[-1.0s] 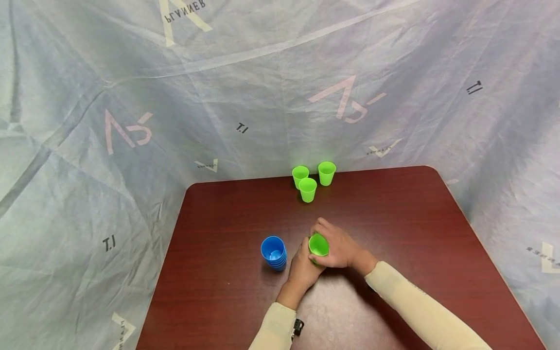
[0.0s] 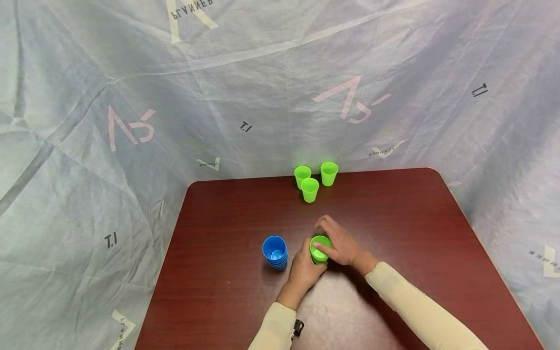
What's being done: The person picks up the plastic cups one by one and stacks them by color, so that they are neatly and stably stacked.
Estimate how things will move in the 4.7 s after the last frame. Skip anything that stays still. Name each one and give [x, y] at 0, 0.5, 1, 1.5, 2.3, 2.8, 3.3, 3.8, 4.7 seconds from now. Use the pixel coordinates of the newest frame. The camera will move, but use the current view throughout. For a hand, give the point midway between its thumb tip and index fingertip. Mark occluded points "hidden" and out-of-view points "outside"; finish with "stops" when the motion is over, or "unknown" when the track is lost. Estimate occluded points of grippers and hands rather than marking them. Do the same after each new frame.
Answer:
green plastic cup: [310, 190] [310, 190] [310, 190] [310, 190] [310, 190] [310, 190] [309, 194] [315, 196] [319, 202]
right hand: [314, 239] [319, 224] [315, 214] [310, 205] [304, 197] [303, 194] [307, 194] [314, 197] [320, 194]

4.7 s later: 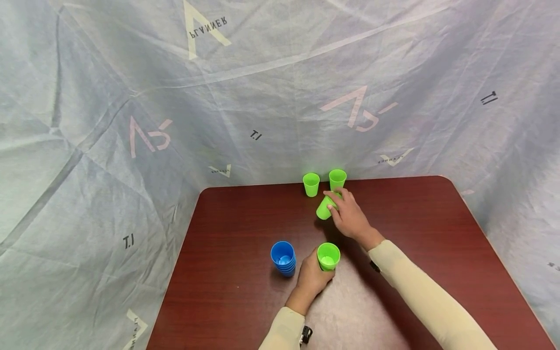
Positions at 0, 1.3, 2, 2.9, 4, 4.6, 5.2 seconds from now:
green plastic cup: [326, 207] [330, 226] [331, 237] [329, 244] [327, 252] stops
right hand: [327, 200] [332, 211] [329, 221] [322, 238] [320, 253] [320, 254] [327, 236]

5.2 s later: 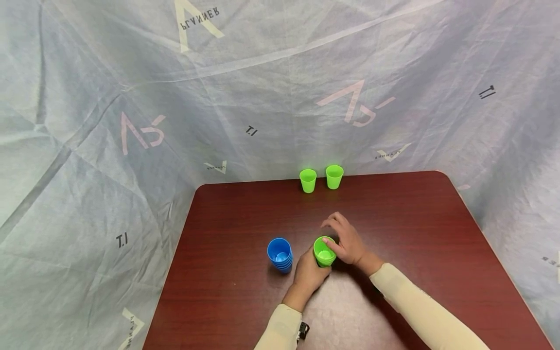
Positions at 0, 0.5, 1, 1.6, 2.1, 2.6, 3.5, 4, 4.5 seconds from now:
green plastic cup: [334, 177] [334, 177] [334, 177] [334, 177] [334, 177] [334, 177] [332, 179] [330, 184] [329, 191]
right hand: [323, 233] [326, 221] [325, 204] [325, 193] [327, 184] [326, 180] [331, 181] [333, 189] [337, 193]

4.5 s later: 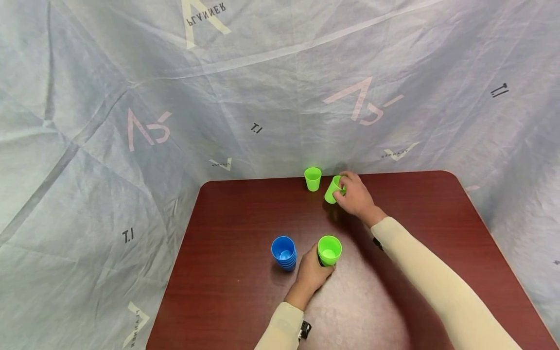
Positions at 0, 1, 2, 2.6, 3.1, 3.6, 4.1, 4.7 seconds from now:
green plastic cup: [334, 191] [331, 205] [333, 228] [331, 237] [329, 244] [329, 249] stops
right hand: [342, 192] [333, 198] [327, 220] [325, 234] [323, 243] [322, 250] [324, 250] [326, 234]

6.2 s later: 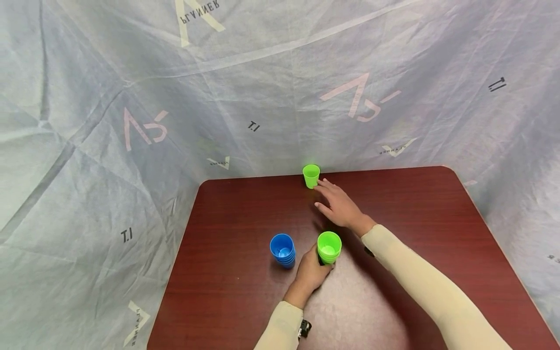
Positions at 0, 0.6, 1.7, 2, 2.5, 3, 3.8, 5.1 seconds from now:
green plastic cup: [312, 176] [312, 176] [312, 176] [307, 176] [310, 180] [308, 188] [308, 192] [324, 208]
right hand: [316, 195] [309, 189] [305, 179] [306, 178] [308, 178] [306, 181] [306, 189] [316, 195]

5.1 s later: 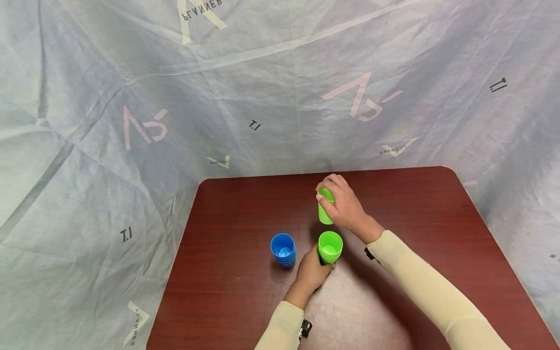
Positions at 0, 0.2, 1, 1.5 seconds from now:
green plastic cup: [326, 207] [327, 213] [327, 230] [329, 241]
right hand: [318, 195] [318, 200] [318, 219] [321, 234]

